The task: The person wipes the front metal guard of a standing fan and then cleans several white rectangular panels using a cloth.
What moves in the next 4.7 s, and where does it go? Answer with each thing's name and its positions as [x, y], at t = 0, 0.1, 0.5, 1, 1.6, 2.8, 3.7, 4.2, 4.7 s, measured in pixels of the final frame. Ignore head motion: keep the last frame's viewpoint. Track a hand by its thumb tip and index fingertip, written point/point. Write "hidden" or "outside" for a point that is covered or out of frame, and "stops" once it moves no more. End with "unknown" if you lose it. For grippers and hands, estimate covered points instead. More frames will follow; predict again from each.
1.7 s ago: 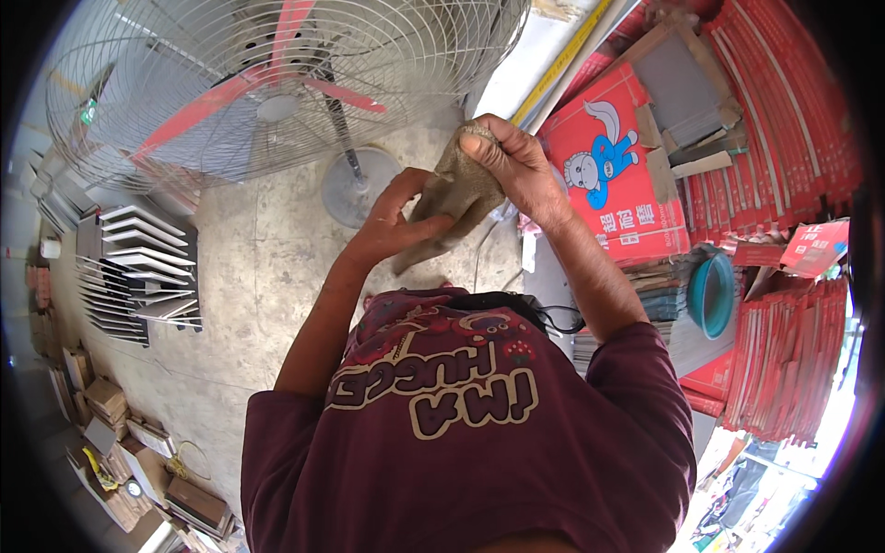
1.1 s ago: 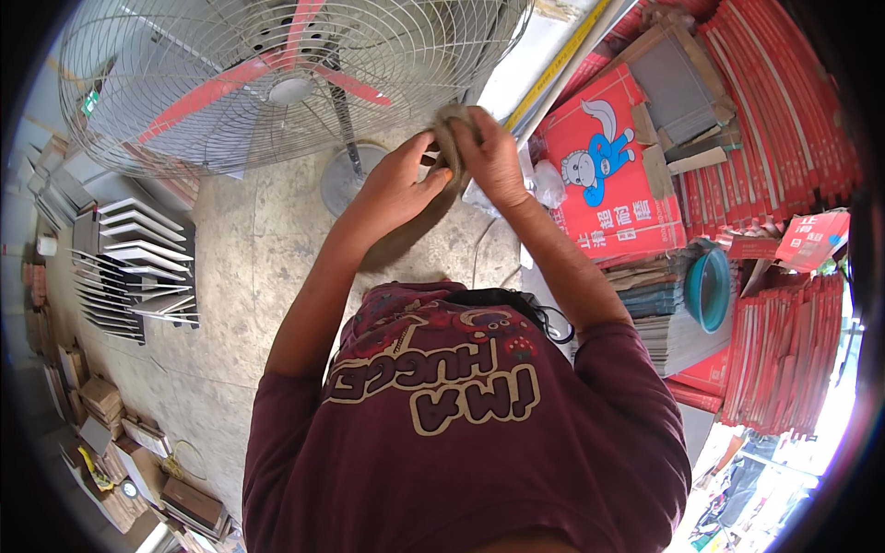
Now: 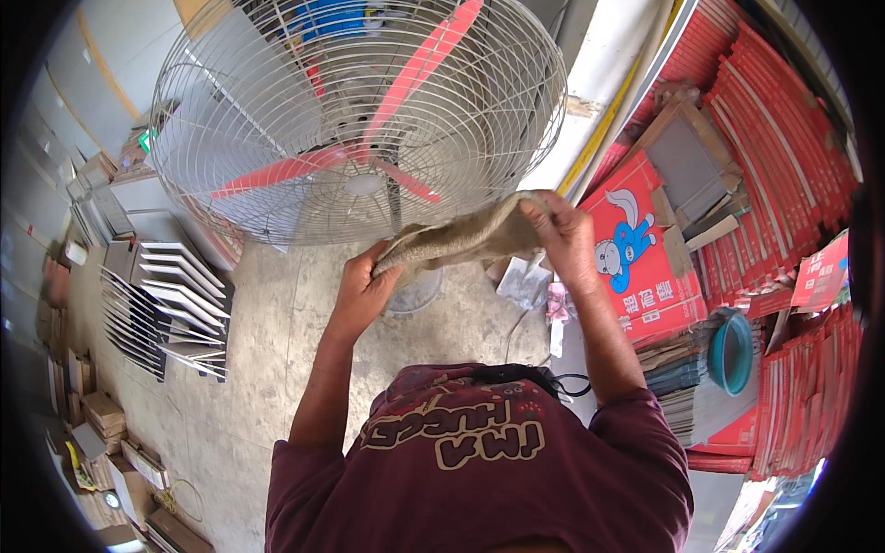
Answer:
grey-brown cleaning cloth: [463, 235] [428, 253] [416, 238] [256, 17] [289, 173] [194, 87] [500, 80] [489, 173] [458, 181]
left hand: [406, 263]/[407, 252] [408, 260]/[411, 239] [374, 248]/[369, 211] [205, 42]/[192, 19] [236, 184]/[221, 158] [166, 101]/[125, 95] [520, 136]/[541, 90] [471, 215]/[486, 177] [427, 205]/[431, 172]
right hand: [518, 216]/[521, 206] [470, 253]/[475, 217] [436, 233]/[437, 198] [307, 26]/outside [351, 168]/[334, 116] [243, 67]/outside [553, 113]/[574, 95] [538, 180]/[550, 171] [508, 171]/[515, 160]

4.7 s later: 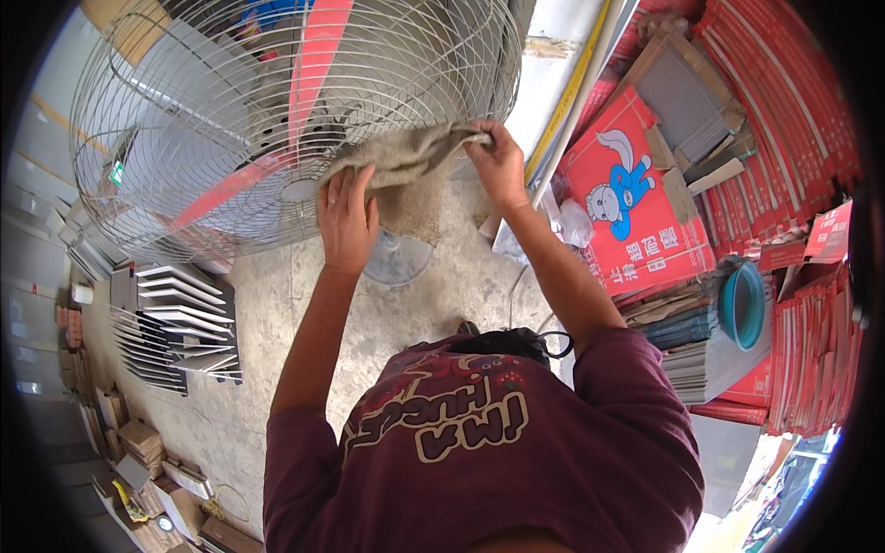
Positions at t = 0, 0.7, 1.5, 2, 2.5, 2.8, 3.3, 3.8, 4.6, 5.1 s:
grey-brown cleaning cloth: [405, 166] [428, 189] [453, 247] [386, 20] [461, 10] [481, 119] [451, 131] [302, 23] [93, 216] [172, 245]
left hand: [374, 199]/[368, 166] [379, 192]/[372, 179] [391, 244]/[391, 230] [268, 8]/outside [461, 38]/outside [476, 167]/[486, 125] [425, 166]/[409, 129] [289, 96]/[214, 47] [101, 244]/[80, 247] [176, 264]/[166, 265]
right hand: [464, 143]/[472, 128] [480, 177]/[481, 158] [503, 227]/[505, 217] outside [504, 25]/[524, 4] [509, 124]/[525, 108] [505, 109]/[515, 102] [367, 22]/outside [94, 217]/[65, 213] [188, 268]/[164, 260]

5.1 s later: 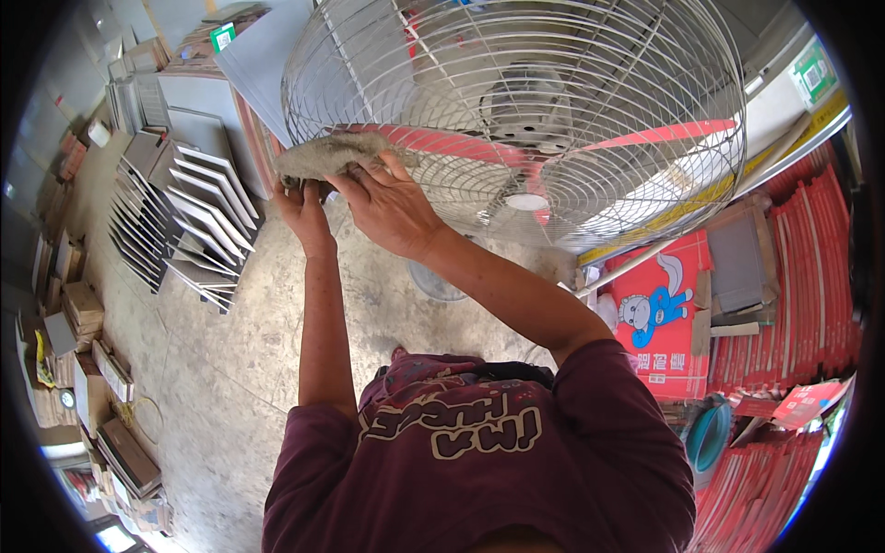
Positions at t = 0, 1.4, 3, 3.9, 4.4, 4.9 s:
grey-brown cleaning cloth: [329, 156] [441, 79] [459, 213] [562, 174] [635, 204] [633, 171]
left hand: [307, 178]/[283, 168] [402, 114]/[319, 78] [445, 242]/[420, 213] [540, 201]/[518, 150] [615, 240]/[620, 192] [619, 203]/[622, 153]
right hand: [354, 198]/[332, 170] [484, 134]/[521, 76] [489, 230]/[495, 215] [619, 200]/[634, 184] [670, 226]/[686, 214] [659, 204]/[686, 188]

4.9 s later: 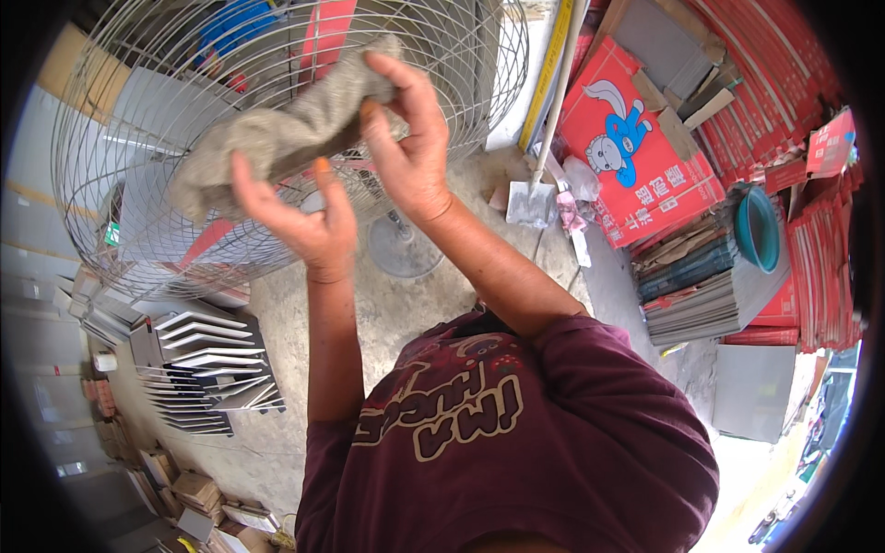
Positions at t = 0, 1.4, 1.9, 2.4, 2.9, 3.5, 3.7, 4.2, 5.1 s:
grey-brown cleaning cloth: [283, 135] [477, 111] [475, 172] [454, 157] [379, 209] [360, 226] [365, 242] [318, 249] [388, 213]
left hand: [325, 160]/[239, 153] [464, 189]/[441, 141] [457, 208]/[437, 176] [433, 193]/[410, 166] [360, 231]/[335, 218] [341, 251]/[330, 247] [341, 264]/[332, 259] [309, 272]/[302, 269] [362, 224]/[353, 216]
right hand: [376, 107]/[379, 63] [520, 77]/[534, 59] [510, 144]/[515, 135] [496, 128]/[501, 118] [418, 187]/[419, 176] [391, 208]/[387, 202] [390, 218]/[385, 211] [328, 241]/[313, 237] [410, 201]/[403, 193]

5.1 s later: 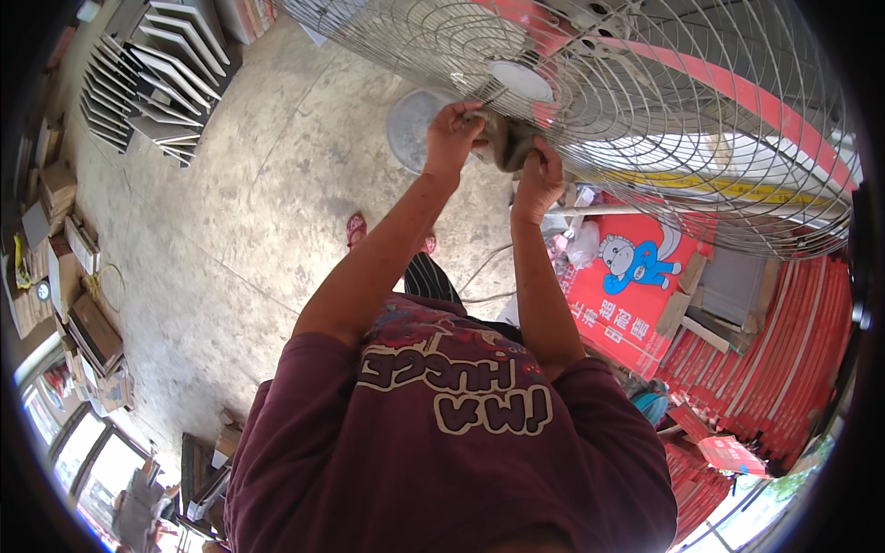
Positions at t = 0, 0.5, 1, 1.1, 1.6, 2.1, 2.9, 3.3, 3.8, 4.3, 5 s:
grey-brown cleaning cloth: [506, 140] [436, 107] [534, 160] [547, 166] [606, 204] [669, 241] [747, 285] [720, 289] [687, 255] [655, 274] [490, 195]
left hand: [479, 121]/[477, 103] [394, 98]/[387, 86] [496, 146]/[494, 129] [512, 151]/[510, 133] [573, 183]/[570, 166] [647, 228]/[654, 212] [724, 258]/[754, 233] [748, 239]/[760, 223] [703, 175]/[698, 155] [585, 231]/[607, 193] [361, 72]/[406, 57]
right hand: [530, 153]/[535, 142] [487, 128]/[487, 115] [568, 184]/[576, 176] [581, 191]/[590, 187] [639, 225]/[643, 226] [705, 253]/[709, 252] [767, 309]/[781, 306] [761, 299]/[778, 287] [685, 312]/[690, 301] [763, 300]/[750, 280] [731, 265]/[721, 224]

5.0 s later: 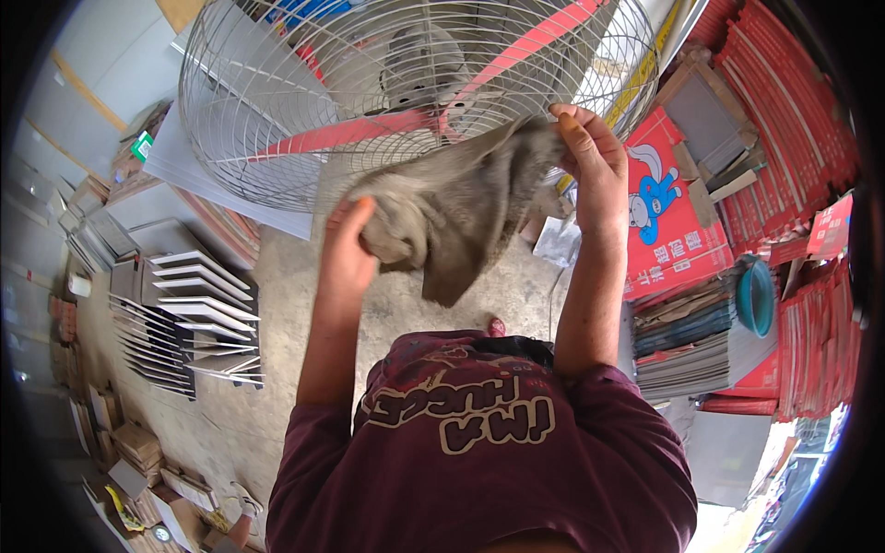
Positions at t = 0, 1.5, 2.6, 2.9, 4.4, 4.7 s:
grey-brown cleaning cloth: [454, 205] [277, 209] [368, 220] [419, 220] [557, 207] [539, 270]
left hand: [365, 200]/[379, 182] [242, 194]/[246, 184] [356, 206]/[359, 203] [408, 203]/[415, 200] [448, 280]/[446, 272] [393, 374]/[393, 375]
right hand: [571, 118]/[556, 112] [560, 180]/[552, 169] [606, 246]/[600, 240] [582, 258]/[576, 254] [576, 215]/[559, 200] [559, 262]/[554, 260]

